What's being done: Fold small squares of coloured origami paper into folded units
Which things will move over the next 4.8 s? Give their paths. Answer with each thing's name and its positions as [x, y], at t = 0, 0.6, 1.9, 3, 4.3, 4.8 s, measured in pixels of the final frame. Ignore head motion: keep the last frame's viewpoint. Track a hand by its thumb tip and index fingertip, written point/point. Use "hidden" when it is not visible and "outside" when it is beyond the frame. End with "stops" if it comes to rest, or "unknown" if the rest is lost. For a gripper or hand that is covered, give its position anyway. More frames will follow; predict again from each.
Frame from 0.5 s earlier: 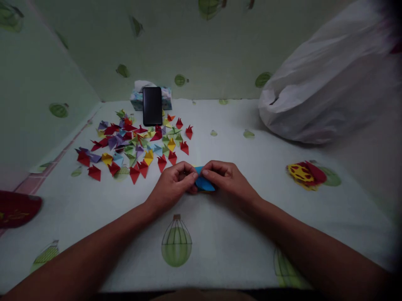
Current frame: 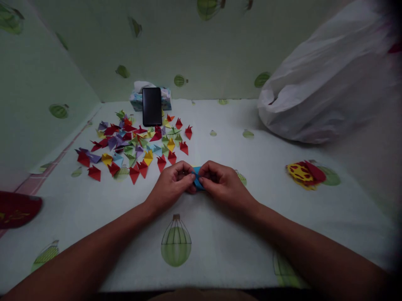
right hand: [200, 179]/[200, 181] [197, 178]/[201, 180] [199, 174]/[205, 178] [197, 177]/[203, 180] [207, 164]/[213, 172] [205, 166]/[211, 173]

